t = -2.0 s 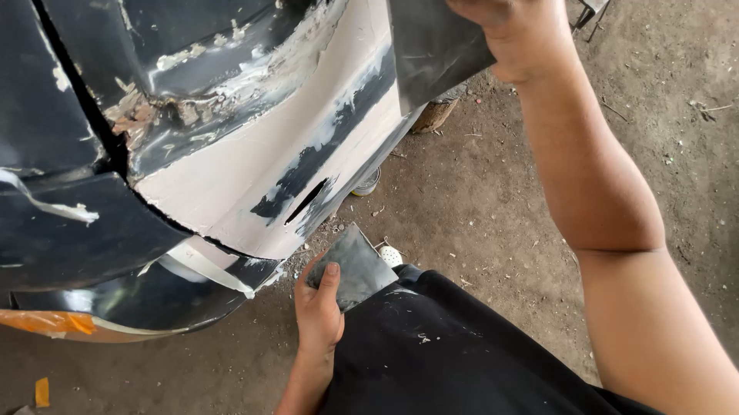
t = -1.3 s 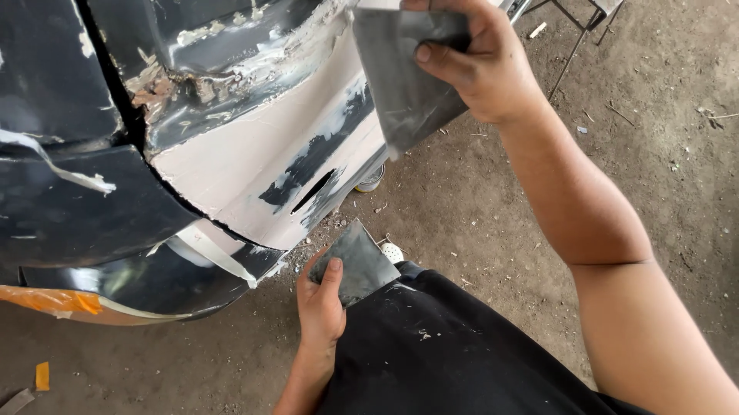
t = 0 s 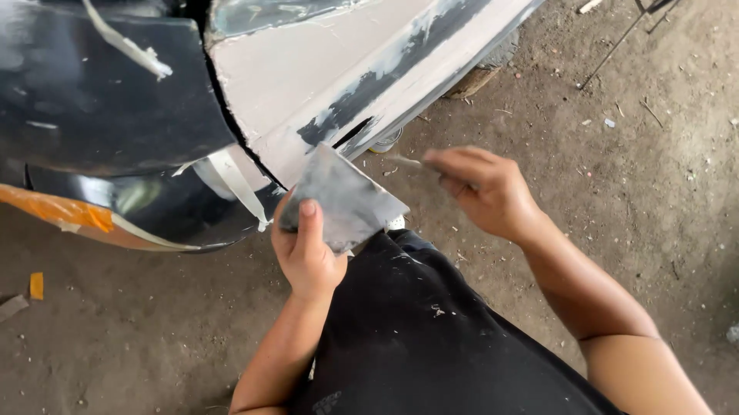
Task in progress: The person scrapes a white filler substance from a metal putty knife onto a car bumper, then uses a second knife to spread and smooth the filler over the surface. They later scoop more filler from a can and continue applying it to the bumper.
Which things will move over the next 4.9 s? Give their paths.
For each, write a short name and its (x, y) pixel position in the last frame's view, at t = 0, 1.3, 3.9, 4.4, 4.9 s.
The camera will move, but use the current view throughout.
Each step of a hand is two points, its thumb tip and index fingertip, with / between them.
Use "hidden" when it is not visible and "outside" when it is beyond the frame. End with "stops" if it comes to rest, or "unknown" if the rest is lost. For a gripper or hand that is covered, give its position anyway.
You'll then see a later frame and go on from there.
wide metal putty knife: (418, 165) (386, 198) (382, 204) stops
smaller metal putty knife: (341, 199) (360, 259) (355, 265) (358, 267) (355, 271)
left hand: (309, 204)/(322, 179) (341, 237)/(349, 227) (334, 248)/(347, 235) (337, 249)/(347, 241) (333, 254)/(346, 240)
right hand: (441, 189)/(421, 172) (420, 128)/(428, 46) unknown

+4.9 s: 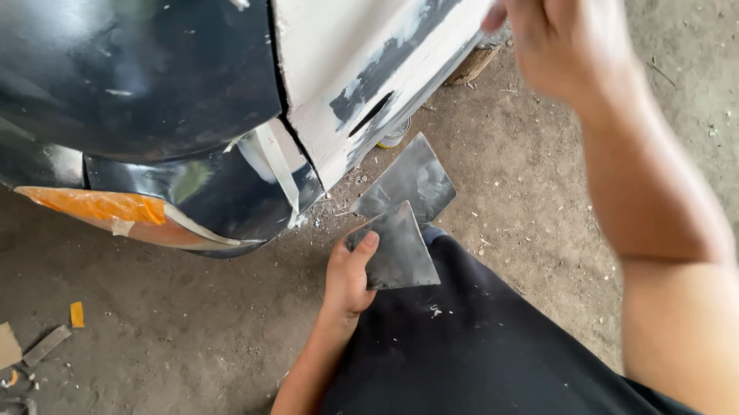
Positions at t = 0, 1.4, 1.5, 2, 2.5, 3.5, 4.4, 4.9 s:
wide metal putty knife: (413, 180) (350, 167) (374, 197) (393, 185) (378, 228) outside outside outside
smaller metal putty knife: (395, 250) (341, 258) (322, 246) (345, 227) (316, 234) (390, 197) (402, 183) (406, 178)
left hand: (372, 235)/(382, 222) (313, 255)/(318, 234) (289, 249)/(294, 227) (332, 236)/(327, 220) (299, 248)/(287, 229) (373, 198)/(365, 180) (385, 186)/(377, 169) (390, 179)/(384, 163)
right hand: outside (362, 178)/(344, 149) (378, 207)/(342, 175) (407, 227)/(381, 204) (412, 255)/(369, 245) outside outside (467, 6)/outside

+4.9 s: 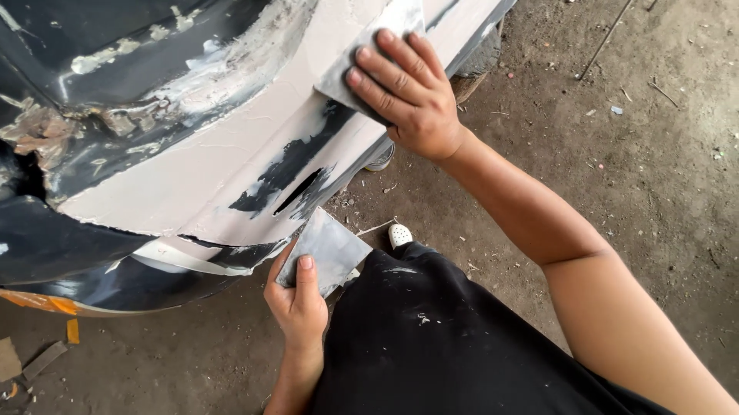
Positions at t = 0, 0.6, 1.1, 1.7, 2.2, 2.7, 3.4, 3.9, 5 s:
wide metal putty knife: (367, 60) (369, 40) (404, 203) (417, 200) (461, 174) (489, 130) (405, 51) (405, 61) (462, 217)
smaller metal putty knife: (324, 252) (333, 249) (340, 201) (374, 209) (430, 222) (453, 167) (347, 187) (332, 187) (486, 148)
left hand: (305, 256)/(305, 236) (315, 255)/(316, 234) (311, 207)/(324, 184) (355, 206)/(379, 188) (405, 186)/(427, 191) (436, 155)/(437, 140) (327, 211)/(310, 187) (306, 205)/(303, 176) (473, 165)/(482, 128)
right hand: (375, 92)/(350, 73) (381, 58)/(366, 31) (410, 229)/(387, 210) (407, 241)/(388, 226) (479, 169)/(470, 131) (503, 163)/(504, 137) (421, 76)/(400, 48) (424, 88)/(395, 59) (456, 229)/(463, 193)

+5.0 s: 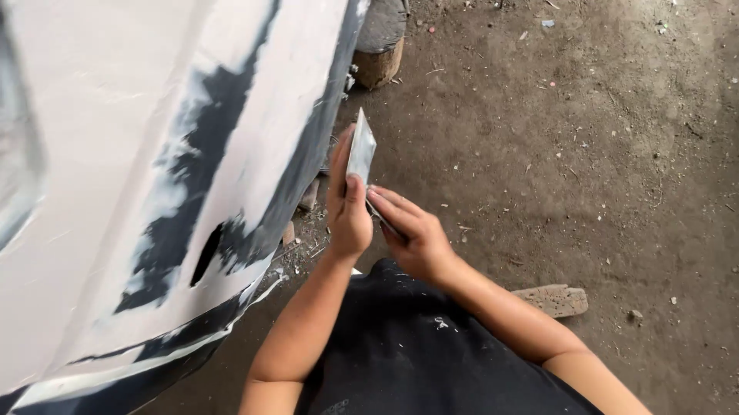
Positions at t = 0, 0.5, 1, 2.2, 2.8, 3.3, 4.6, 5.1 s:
wide metal putty knife: (385, 217) (544, 48) outside outside outside (573, 4) (581, 59) (653, 26)
smaller metal putty knife: (360, 152) (466, 135) (400, 1) outside outside outside outside outside
left hand: (352, 175)/(350, 132) (464, 126)/(462, 121) outside outside outside outside outside outside
right hand: (386, 229)/(375, 194) (559, 44)/(579, 5) (515, 15)/(524, 0) outside outside (576, 8)/(582, 8) (584, 58)/(579, 57) (658, 28)/(650, 28)

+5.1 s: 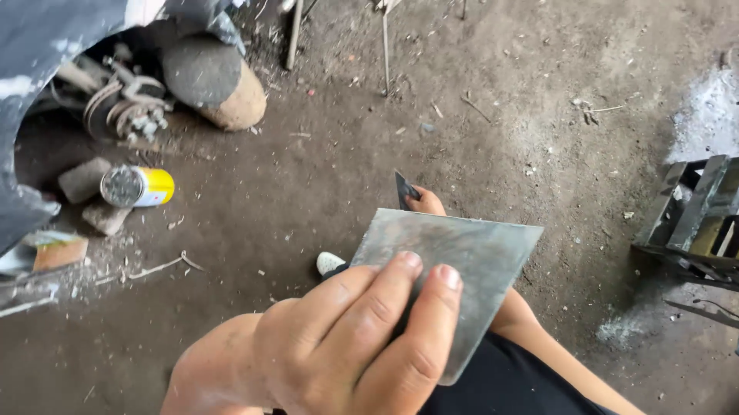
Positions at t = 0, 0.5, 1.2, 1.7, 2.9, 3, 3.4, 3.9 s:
wide metal putty knife: (404, 189) (448, 98) outside outside outside outside outside outside
smaller metal putty knife: (445, 277) outside outside outside outside (497, 24) (463, 9) (237, 47)
left hand: (437, 279)/(439, 269) outside outside outside (513, 17)/(490, 17) (499, 43)/(489, 32) (446, 22)/(446, 10) (208, 62)/(214, 57)
right hand: (405, 194)/(405, 189) (545, 139)/(542, 125) outside outside outside outside outside outside

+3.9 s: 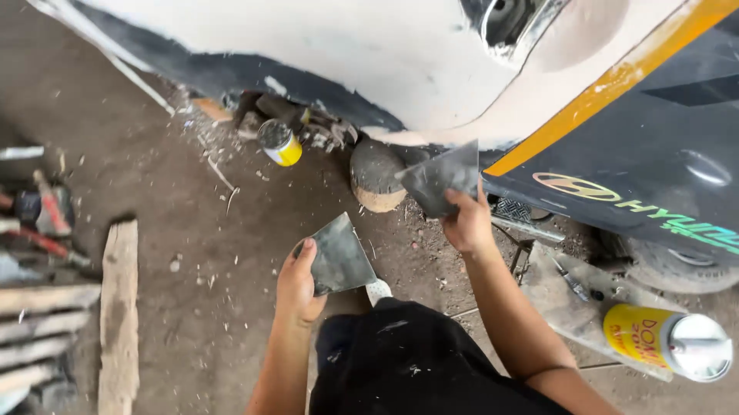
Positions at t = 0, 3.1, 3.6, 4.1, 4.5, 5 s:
wide metal putty knife: (442, 179) outside outside outside outside outside
smaller metal putty knife: (337, 256) (205, 87) (199, 85) (189, 55) outside outside
left hand: (310, 242)/(322, 240) (209, 52)/(222, 70) (205, 51)/(214, 68) (182, 18)/(203, 35) outside outside
right hand: (448, 195)/(453, 171) outside outside outside outside outside

